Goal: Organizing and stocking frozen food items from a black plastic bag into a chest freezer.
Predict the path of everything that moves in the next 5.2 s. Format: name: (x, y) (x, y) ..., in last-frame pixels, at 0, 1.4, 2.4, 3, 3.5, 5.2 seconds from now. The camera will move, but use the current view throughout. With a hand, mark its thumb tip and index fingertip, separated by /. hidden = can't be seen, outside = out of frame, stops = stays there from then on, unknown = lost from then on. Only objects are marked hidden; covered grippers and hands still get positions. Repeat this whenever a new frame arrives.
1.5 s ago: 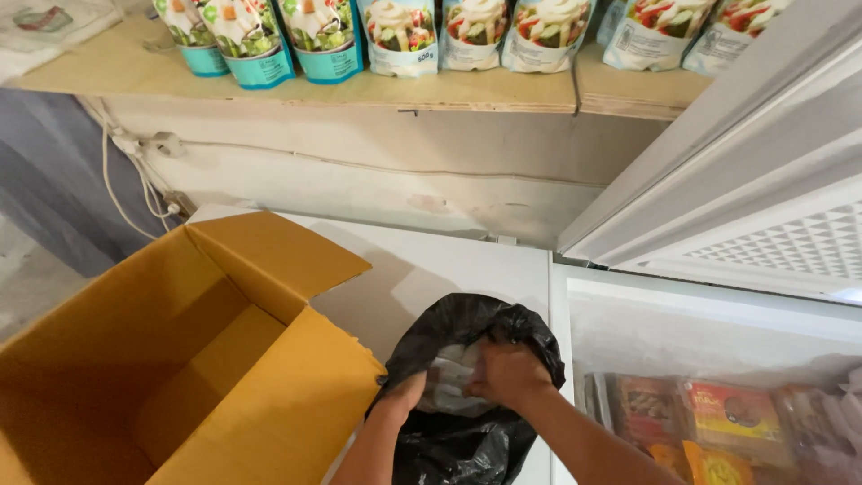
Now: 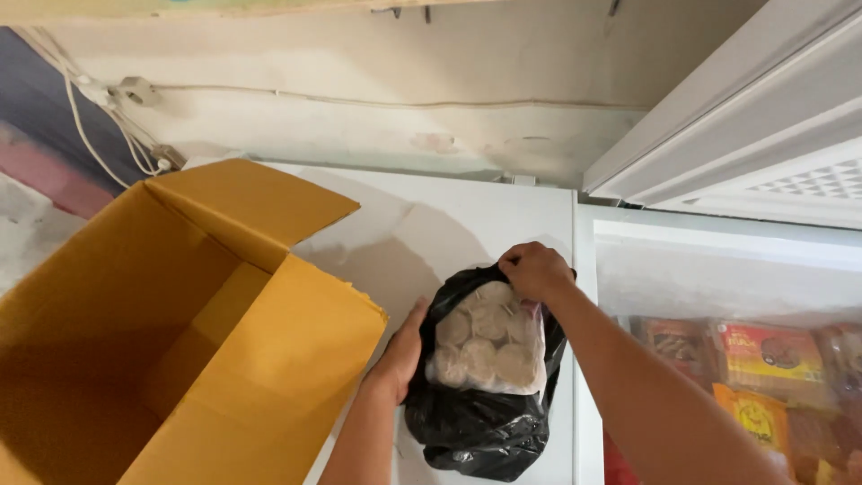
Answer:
black plastic bag: (482, 391) (470, 387) (474, 423) (437, 386) (453, 366) (453, 366)
clear pack of frozen round patties: (485, 339) (479, 343) (535, 314) (504, 336) (523, 357) hidden
clear pack of frozen round patties: hidden hidden hidden (426, 318) (451, 314) hidden
small pink cloth: (532, 309) (536, 386) hidden hidden hidden hidden
left hand: (424, 306)/(438, 319) (434, 297)/(425, 327) (514, 290)/(501, 308) (446, 341)/(408, 336) (489, 341)/(447, 328) unknown
right hand: (502, 267)/(503, 269) (498, 333)/(538, 350) (582, 296)/(555, 307) (555, 327)/(516, 329) (572, 346)/(530, 359) unknown

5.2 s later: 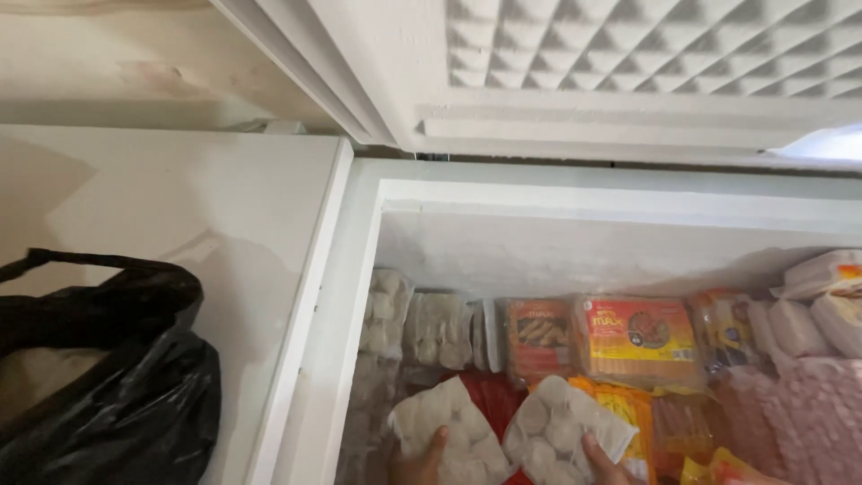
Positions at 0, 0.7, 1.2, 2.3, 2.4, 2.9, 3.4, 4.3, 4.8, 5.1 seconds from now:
clear pack of frozen round patties: hidden (512, 330) (528, 315) (502, 305) (504, 308) (503, 306) (503, 306) (490, 305) stops
clear pack of frozen round patties: hidden (446, 306) (457, 311) (451, 302) (452, 304) (453, 305) (458, 306) (461, 307) (470, 313) (505, 325)
small pink cloth: hidden hidden hidden hidden hidden hidden hidden hidden (476, 358) (510, 373)

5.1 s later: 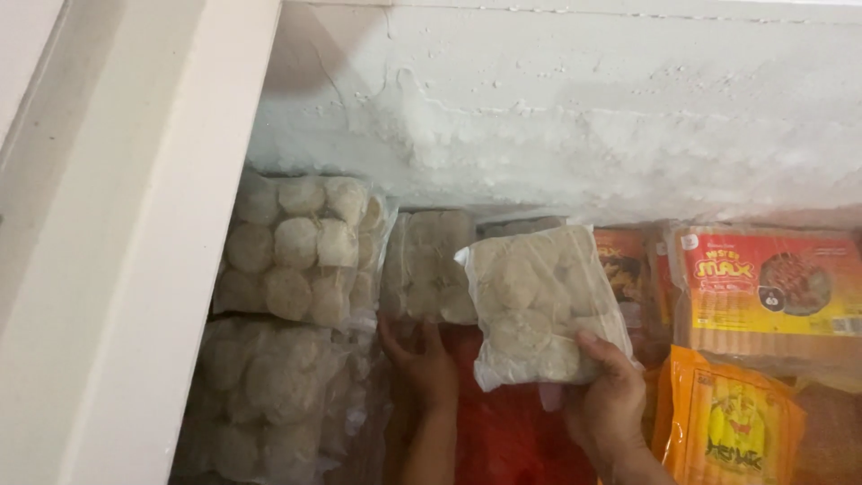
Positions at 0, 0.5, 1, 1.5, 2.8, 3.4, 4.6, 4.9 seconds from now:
clear pack of frozen round patties: (541, 307) (466, 316) (313, 239) (298, 233) hidden hidden hidden hidden
small pink cloth: (552, 395) hidden hidden hidden (474, 451) hidden hidden hidden
left hand: (430, 321)/(382, 312) (379, 354)/(368, 344) (226, 329)/(238, 313) (199, 296)/(197, 293) outside outside unknown
right hand: (588, 335)/(572, 320) (541, 331)/(506, 302) (319, 287)/(318, 290) (292, 282)/(340, 313) (412, 450)/(464, 438) unknown

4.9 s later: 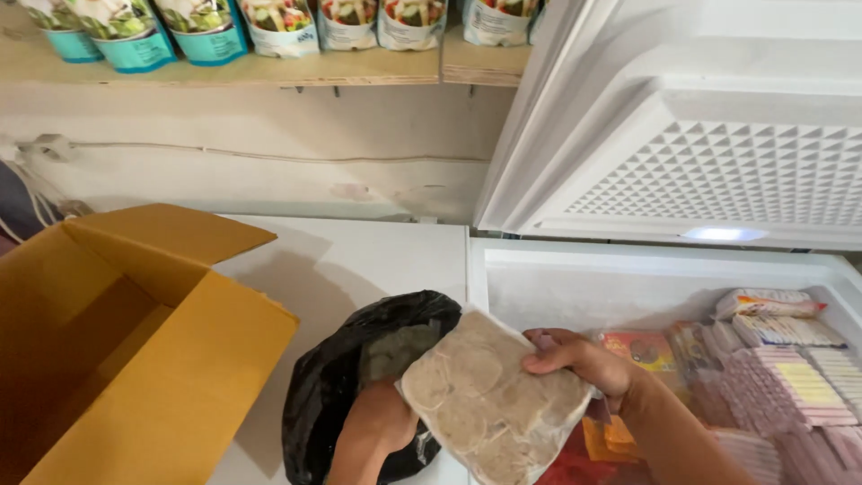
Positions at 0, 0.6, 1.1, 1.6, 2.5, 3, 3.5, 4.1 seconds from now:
clear pack of frozen round patties: (492, 400) (588, 385) (532, 393) (511, 328) (514, 326) (517, 321) (518, 323) (506, 326)
small pink cloth: (545, 345) (630, 404) (563, 367) (525, 346) hidden hidden (533, 362) hidden
left hand: (432, 381)/(426, 374) (560, 412)/(540, 393) (514, 421)/(491, 416) (496, 358)/(482, 356) (503, 357)/(481, 361) (503, 355)/(489, 360) (503, 364)/(486, 369) (519, 387)/(528, 392)
right hand: (528, 361)/(506, 354) (605, 400)/(599, 399) (543, 416)/(541, 415) (514, 344)/(513, 348) (523, 343)/(524, 350) (514, 328)/(509, 332) (526, 359)/(527, 360) (529, 385)/(535, 389)

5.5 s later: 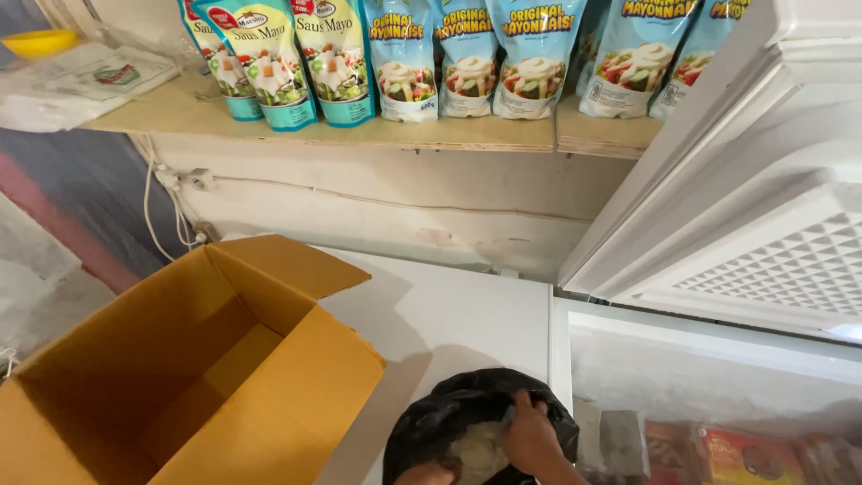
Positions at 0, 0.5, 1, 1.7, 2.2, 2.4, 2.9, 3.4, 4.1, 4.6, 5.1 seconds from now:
black plastic bag: (478, 431) (468, 446) (446, 446) (408, 414) (369, 416) stops
clear pack of frozen round patties: (478, 451) (476, 429) (460, 407) (509, 378) (655, 433) (674, 462) outside (561, 465) (523, 445) stops
small pink cloth: hidden hidden hidden (573, 449) outside outside outside outside hidden hidden hidden
right hand: (507, 435)/(510, 398) (514, 425)/(507, 401) (504, 405)/(499, 373) (555, 370)/(542, 383) (715, 450)/(678, 466) outside outside outside (523, 472)/(507, 469) (524, 479)/(518, 482) (526, 475)/(524, 473)

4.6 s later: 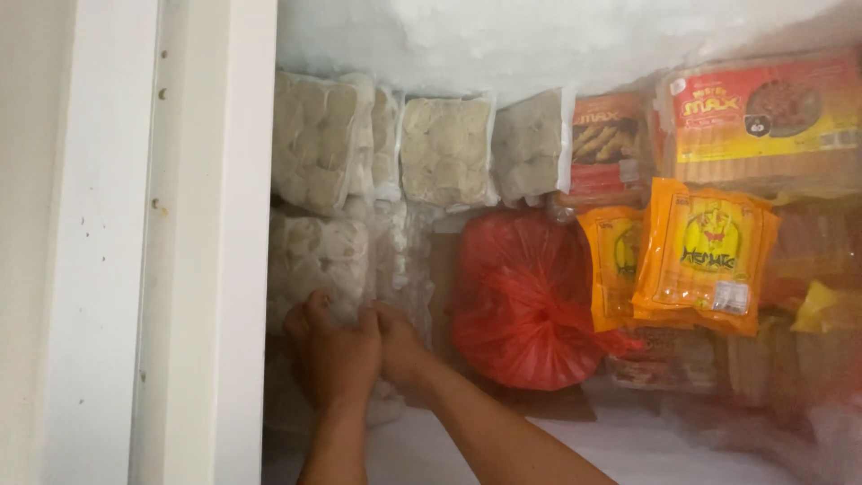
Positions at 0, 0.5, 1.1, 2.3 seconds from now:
clear pack of frozen round patties: (321, 269) (318, 268) (316, 270) (293, 282)
left hand: (370, 303)/(319, 289) (371, 301)/(311, 288) (369, 301)/(309, 280) outside
right hand: (357, 319)/(352, 323) (365, 310)/(373, 304) (372, 296)/(370, 268) outside/(594, 481)

